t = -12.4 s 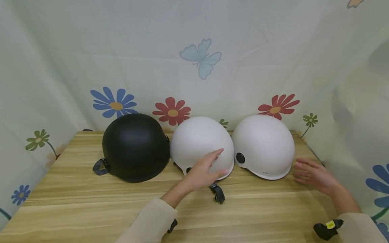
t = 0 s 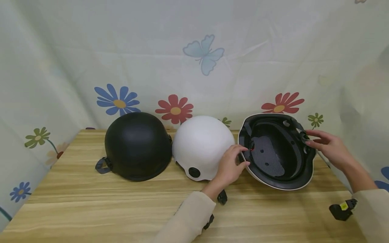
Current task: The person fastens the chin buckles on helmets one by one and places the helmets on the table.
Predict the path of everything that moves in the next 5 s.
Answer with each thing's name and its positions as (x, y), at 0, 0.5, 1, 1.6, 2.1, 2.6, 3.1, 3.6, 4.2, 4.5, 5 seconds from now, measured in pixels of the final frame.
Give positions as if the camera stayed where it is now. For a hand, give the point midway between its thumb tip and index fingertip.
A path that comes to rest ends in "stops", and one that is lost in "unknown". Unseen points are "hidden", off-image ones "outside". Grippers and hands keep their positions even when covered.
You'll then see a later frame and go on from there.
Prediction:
right hand: (299, 135) (297, 133) (301, 131) (306, 132) (297, 137) (290, 141) (294, 144) (312, 139) (303, 139) (307, 141) (311, 145)

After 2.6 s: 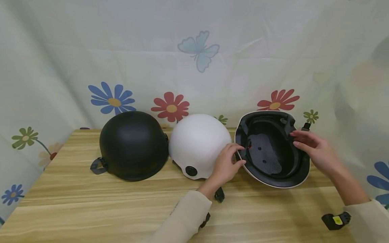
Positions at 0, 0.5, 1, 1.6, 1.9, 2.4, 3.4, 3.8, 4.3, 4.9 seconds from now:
right hand: (286, 137) (290, 140) (308, 134) (299, 135) (302, 137) (306, 140) (310, 159) (319, 158) (322, 152) (289, 157)

